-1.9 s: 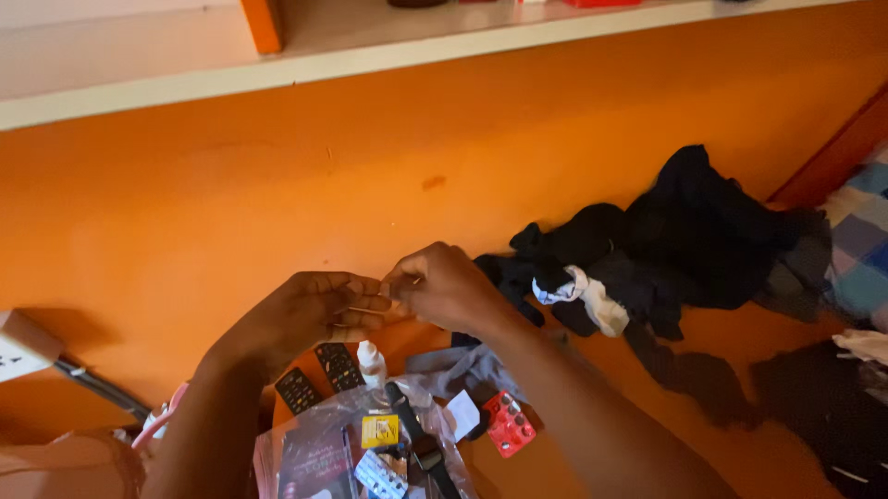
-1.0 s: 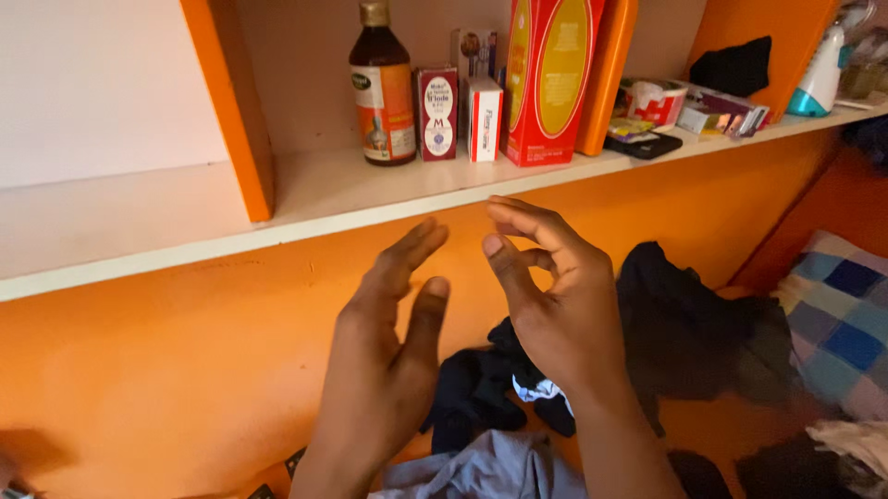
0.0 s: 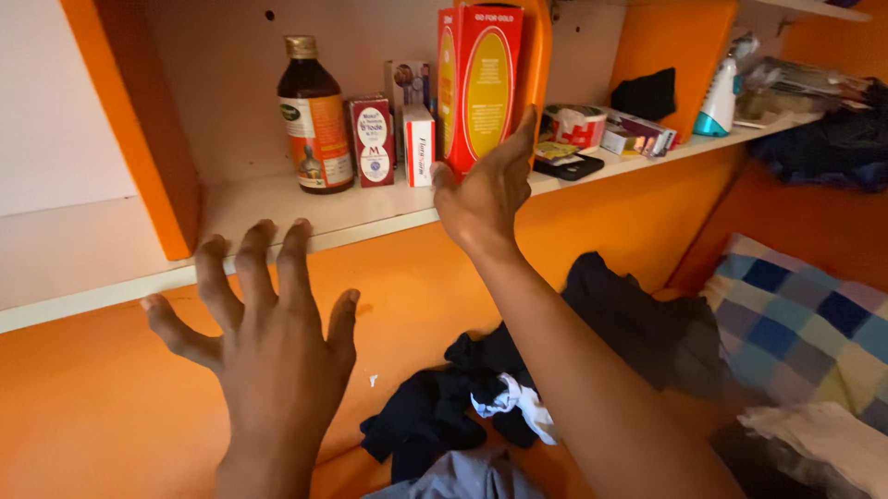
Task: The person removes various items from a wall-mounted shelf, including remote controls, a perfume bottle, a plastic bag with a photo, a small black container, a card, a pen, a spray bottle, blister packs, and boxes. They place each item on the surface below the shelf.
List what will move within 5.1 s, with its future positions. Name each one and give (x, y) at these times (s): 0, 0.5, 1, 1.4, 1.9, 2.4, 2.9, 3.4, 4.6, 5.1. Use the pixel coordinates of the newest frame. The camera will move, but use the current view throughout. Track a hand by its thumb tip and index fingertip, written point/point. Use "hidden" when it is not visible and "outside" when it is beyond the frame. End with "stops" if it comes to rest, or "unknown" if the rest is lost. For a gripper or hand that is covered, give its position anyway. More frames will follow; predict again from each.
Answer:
red Cypri Gold syrup box: (479, 90) (500, 92) (466, 130) (318, 216) (310, 337) (292, 392) (292, 452) (286, 469) outside outside
left hand: (349, 302)/(292, 238) (331, 291)/(291, 244) (319, 282)/(285, 233) (249, 273)/(286, 245) (279, 377)/(296, 323) (297, 422)/(299, 389) (321, 404)/(314, 415) (309, 412)/(321, 446) outside (341, 495)/outside
right hand: (439, 166)/(538, 109) (455, 157)/(560, 108) (414, 211)/(528, 159) (352, 319)/(388, 224) (375, 406)/(348, 307) (381, 426)/(334, 375) (351, 428)/(326, 372) (399, 382)/(391, 331) (371, 457)/(363, 391) (359, 475)/(350, 387)

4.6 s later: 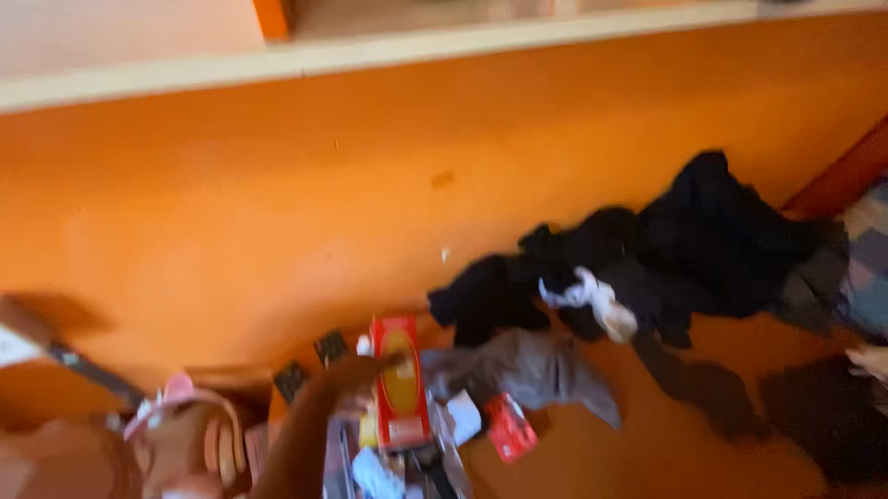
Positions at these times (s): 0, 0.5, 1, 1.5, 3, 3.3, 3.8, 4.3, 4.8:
red Cypri Gold syrup box: (398, 381) (410, 380) (404, 380) (396, 359) (423, 332) (441, 355) stops
left hand: (406, 360)/(391, 383) (414, 353)/(404, 379) (409, 353)/(396, 370) (397, 334)/(392, 360) (378, 311)/(385, 322) (358, 257)/(365, 285) (433, 147)/(451, 140) (485, 151)/(458, 116) (501, 113)/(470, 112)
right hand: (498, 317)/(480, 249) (490, 331)/(472, 239) (494, 319)/(473, 207) (450, 337)/(438, 270) (426, 356)/(446, 328) (434, 300)/(453, 286) (514, 183)/(527, 167) (533, 139)/(552, 96) (523, 91)/(547, 94)

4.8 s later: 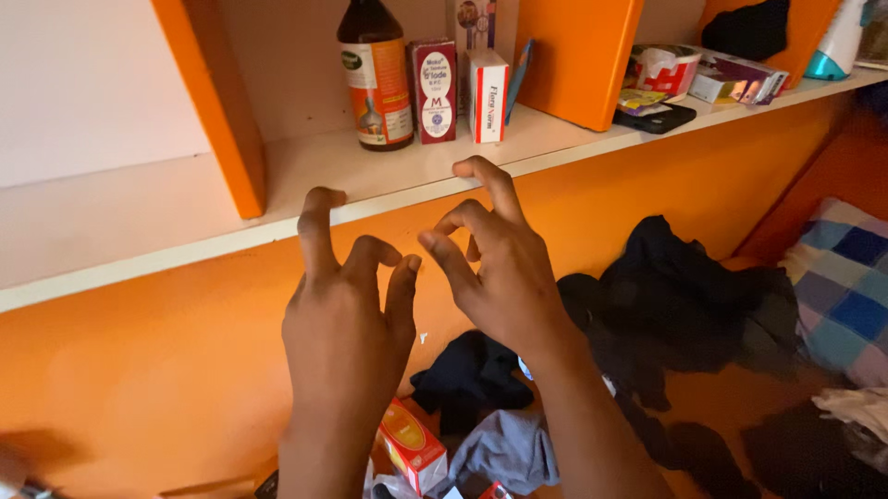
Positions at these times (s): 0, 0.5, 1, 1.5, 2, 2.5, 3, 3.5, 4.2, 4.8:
white FloraNorm box: (487, 97) (491, 90) (505, 83) (516, 67) (457, 93) (345, 170) (157, 329) outside outside outside
left hand: (410, 261)/(385, 264) (391, 226)/(370, 243) (393, 242)/(381, 245) (413, 243)/(390, 239) (348, 230)/(346, 215) (269, 271)/(286, 245) outside/(29, 404) outside outside outside
right hand: (426, 242)/(448, 237) (456, 114)/(550, 18) (487, 96)/(562, 29) (521, 112)/(614, 64) (492, 137)/(552, 91) (394, 206)/(419, 132) (131, 374)/(130, 287) outside outside outside

